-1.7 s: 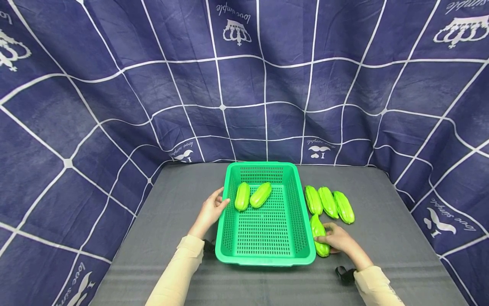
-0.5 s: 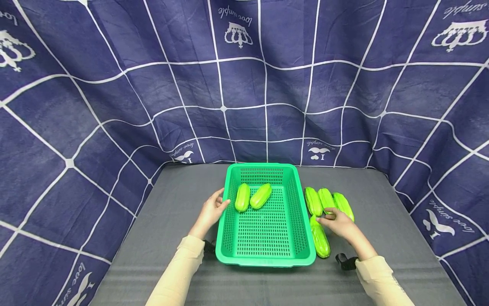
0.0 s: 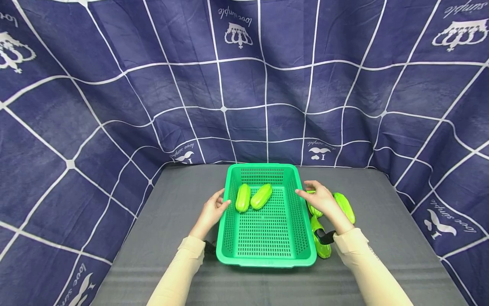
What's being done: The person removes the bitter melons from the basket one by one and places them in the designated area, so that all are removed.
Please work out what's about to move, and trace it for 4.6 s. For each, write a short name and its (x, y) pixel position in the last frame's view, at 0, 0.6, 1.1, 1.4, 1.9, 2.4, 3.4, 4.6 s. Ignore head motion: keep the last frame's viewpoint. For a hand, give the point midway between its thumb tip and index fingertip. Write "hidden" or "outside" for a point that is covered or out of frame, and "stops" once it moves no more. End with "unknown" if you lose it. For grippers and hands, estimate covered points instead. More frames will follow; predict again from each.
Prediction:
green bitter melon: (261, 196) (261, 196) (261, 196) (261, 196) (261, 196) (261, 195) (264, 193) (292, 179)
right hand: (300, 188) (278, 181) (267, 186) (264, 189) (262, 193) (260, 195) (261, 198) (295, 180)

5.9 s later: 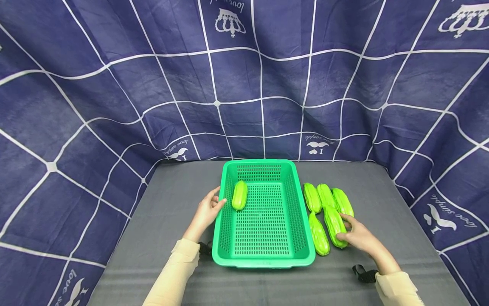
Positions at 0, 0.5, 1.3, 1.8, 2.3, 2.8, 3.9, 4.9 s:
right hand: (340, 226) (339, 235) (337, 237) (336, 223) (314, 195) (283, 182) (245, 190) (240, 199)

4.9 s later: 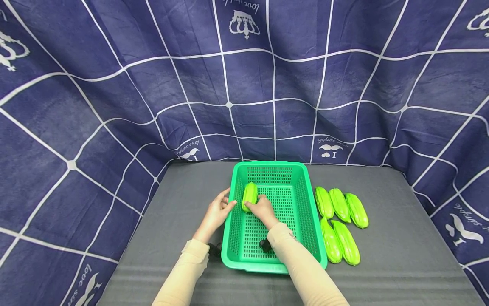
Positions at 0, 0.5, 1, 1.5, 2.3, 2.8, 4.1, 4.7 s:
green bitter melon: (250, 197) (250, 197) (248, 197) (254, 193) (282, 180) (326, 190) (370, 240) (367, 247)
right hand: (250, 201) (249, 203) (247, 204) (254, 199) (286, 187) (331, 193) (381, 249) (377, 255)

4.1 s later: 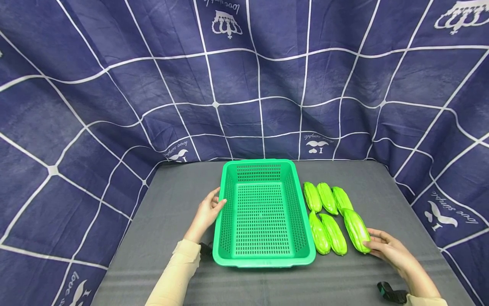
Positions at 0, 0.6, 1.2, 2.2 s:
right hand: (366, 239) (362, 244) (361, 245) (365, 220)

